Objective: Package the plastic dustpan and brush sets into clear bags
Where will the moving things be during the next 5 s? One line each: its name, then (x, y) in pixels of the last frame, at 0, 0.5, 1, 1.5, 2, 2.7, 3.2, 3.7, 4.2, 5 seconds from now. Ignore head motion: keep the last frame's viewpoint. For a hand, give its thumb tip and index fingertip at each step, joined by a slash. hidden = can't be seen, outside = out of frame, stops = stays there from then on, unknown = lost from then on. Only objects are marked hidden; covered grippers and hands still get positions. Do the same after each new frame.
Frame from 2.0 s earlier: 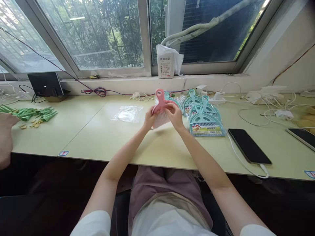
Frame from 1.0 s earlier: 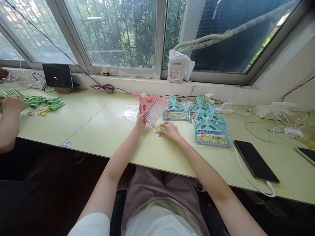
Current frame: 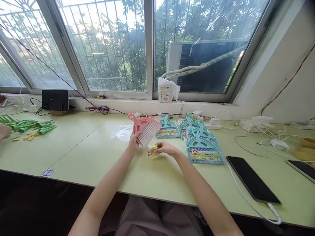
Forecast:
pink dustpan and brush set: (145, 129) (145, 129) (147, 130) (152, 132) (153, 131) (154, 132) (154, 132) (155, 132) (155, 132) (157, 134)
colorful paper label card: (153, 150) (161, 128) (156, 135) (158, 137) (158, 136) (158, 138) (158, 138) stops
left hand: (142, 132)/(140, 126) (143, 134)/(139, 127) (145, 135)/(140, 128) (149, 138)/(146, 128) (149, 137)/(145, 126) (152, 139)/(147, 126) (152, 140)/(148, 127) (152, 139)/(148, 126) (152, 139)/(148, 126) (135, 139)/(138, 137)
right hand: (152, 153)/(152, 152) (158, 135)/(155, 137) (156, 139)/(159, 140) (156, 141)/(163, 143) (156, 140)/(157, 139) (155, 141)/(156, 140) (155, 142)/(157, 140) (155, 142)/(157, 140) (155, 142)/(157, 140) (158, 142)/(160, 140)

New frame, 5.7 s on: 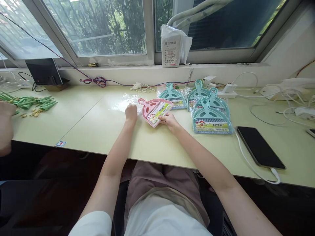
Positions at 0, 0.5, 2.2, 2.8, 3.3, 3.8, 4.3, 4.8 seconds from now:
pink dustpan and brush set: (155, 111) (156, 111) (164, 95) (161, 95) (161, 96) (164, 95) stops
colorful paper label card: (159, 114) (160, 113) (168, 103) (165, 103) (164, 104) (167, 103) stops
clear plastic bag: (127, 103) (143, 97) (158, 91) (154, 91) (154, 92) (160, 92) stops
left hand: (135, 109)/(138, 108) (144, 109)/(150, 102) (140, 97)/(148, 95) (154, 103)/(146, 93) (152, 104)/(145, 98) (159, 107)/(157, 104) (163, 110)/(165, 108) (148, 100)/(154, 98)
right hand: (158, 117)/(159, 114) (156, 117)/(159, 114) (162, 107)/(166, 107) (160, 108)/(164, 106) (159, 108)/(163, 106) (162, 106)/(165, 104) (162, 106)/(166, 104) (163, 108)/(166, 106)

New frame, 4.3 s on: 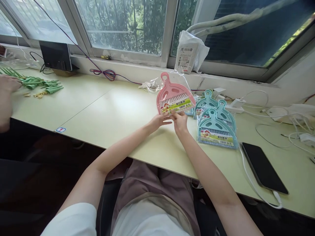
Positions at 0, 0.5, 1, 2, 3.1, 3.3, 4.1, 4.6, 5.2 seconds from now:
pink dustpan and brush set: (174, 98) (173, 98) (174, 99) (168, 101) (167, 101) (166, 103) (165, 101) (150, 98) (153, 104)
colorful paper label card: (176, 106) (176, 106) (176, 107) (171, 107) (170, 109) (169, 110) (167, 108) (151, 104) (153, 110)
clear plastic bag: (172, 94) (170, 94) (172, 96) (170, 101) (167, 102) (166, 104) (165, 103) (149, 99) (152, 104)
left hand: (170, 112)/(172, 110) (158, 99)/(164, 99) (166, 106)/(168, 106) (164, 106)/(164, 104) (167, 113)/(163, 107) (166, 114)/(164, 107) (163, 111)/(162, 104) (145, 107)/(147, 101) (147, 112)/(149, 109)
right hand: (171, 108)/(174, 107) (171, 110)/(174, 109) (170, 109)/(173, 108) (167, 111)/(170, 109) (166, 112)/(169, 111) (165, 112)/(168, 111) (179, 108)/(168, 111) (168, 112)/(165, 107) (163, 115)/(161, 115)

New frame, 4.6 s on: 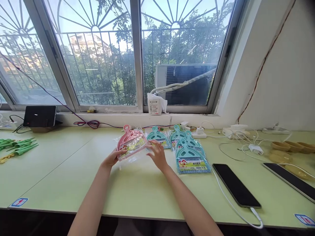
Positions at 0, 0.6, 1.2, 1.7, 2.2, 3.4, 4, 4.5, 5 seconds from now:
pink dustpan and brush set: (131, 142) (135, 147) (138, 145) (138, 144) (140, 144) (144, 138) (146, 138) (148, 138) (149, 138)
colorful paper label card: (133, 147) (135, 152) (139, 151) (140, 150) (140, 151) (143, 144) (144, 146) (148, 146) (148, 146)
clear plastic bag: (131, 143) (135, 147) (138, 146) (138, 145) (140, 145) (142, 137) (145, 139) (147, 139) (148, 139)
left hand: (128, 151)/(130, 144) (130, 156)/(132, 152) (133, 155)/(136, 148) (134, 155)/(137, 148) (135, 153)/(138, 148) (133, 143)/(133, 141) (134, 144)/(128, 138) (143, 146)/(141, 141) (144, 148)/(139, 145)
right hand: (149, 152)/(146, 147) (145, 155)/(143, 155) (149, 148)/(149, 149) (151, 147)/(150, 146) (149, 150)/(150, 147) (150, 147)/(152, 145) (151, 146)/(154, 142) (152, 147)/(157, 140) (153, 146)/(157, 141)

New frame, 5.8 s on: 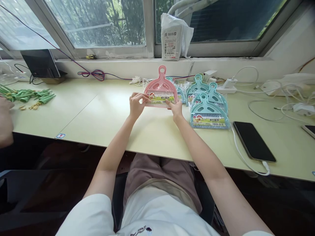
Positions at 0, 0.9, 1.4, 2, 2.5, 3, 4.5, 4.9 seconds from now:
pink dustpan and brush set: (161, 90) (158, 90) (158, 93) (158, 93) (153, 93) (153, 95) (158, 98) (159, 94)
colorful paper label card: (160, 99) (157, 98) (158, 101) (158, 101) (154, 101) (154, 103) (159, 104) (159, 102)
clear plastic bag: (160, 92) (157, 90) (158, 94) (158, 93) (153, 94) (153, 96) (158, 98) (158, 94)
left hand: (151, 99)/(149, 101) (145, 96)/(140, 93) (150, 99)/(150, 98) (149, 100)/(148, 99) (153, 103)/(136, 91) (153, 105)/(138, 93) (151, 107)/(145, 93) (147, 101)/(134, 92)
right hand: (165, 99)/(170, 95) (161, 100)/(166, 98) (163, 101)/(167, 99) (167, 100)/(169, 95) (163, 102)/(164, 95) (159, 103)/(166, 98) (163, 103)/(171, 97) (164, 101)/(171, 97)

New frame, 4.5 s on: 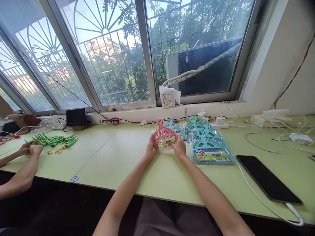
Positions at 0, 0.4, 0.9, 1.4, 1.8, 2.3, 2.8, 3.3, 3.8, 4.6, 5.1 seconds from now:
pink dustpan and brush set: (164, 137) (163, 134) (162, 134) (162, 132) (160, 131) (158, 134) (136, 135) stops
colorful paper label card: (165, 142) (164, 141) (162, 141) (162, 141) (161, 139) (159, 140) (137, 137) stops
clear plastic bag: (164, 138) (163, 135) (162, 134) (162, 133) (160, 132) (158, 134) (136, 135) stops
bagged teal dustpan and brush set: (174, 129) (174, 129) (174, 129) (174, 129) (174, 129) (174, 129) (174, 129) (172, 130) (166, 140) (148, 134) (155, 140)
left hand: (159, 145)/(153, 133) (155, 140)/(144, 133) (158, 139)/(148, 134) (157, 139)/(148, 134) (153, 137)/(146, 133) (146, 137)/(144, 134) (128, 138)/(125, 136) (164, 135)/(162, 138) (155, 141)/(153, 141) (149, 140)/(150, 132) (148, 134)/(153, 135)
right hand: (169, 141)/(175, 135) (169, 139)/(175, 135) (167, 140)/(173, 135) (168, 139)/(172, 135) (169, 137)/(171, 136) (166, 138)/(169, 135) (159, 153)/(154, 148) (160, 149)/(156, 148) (165, 146)/(159, 143) (166, 142)/(163, 141) (166, 140)/(168, 141)

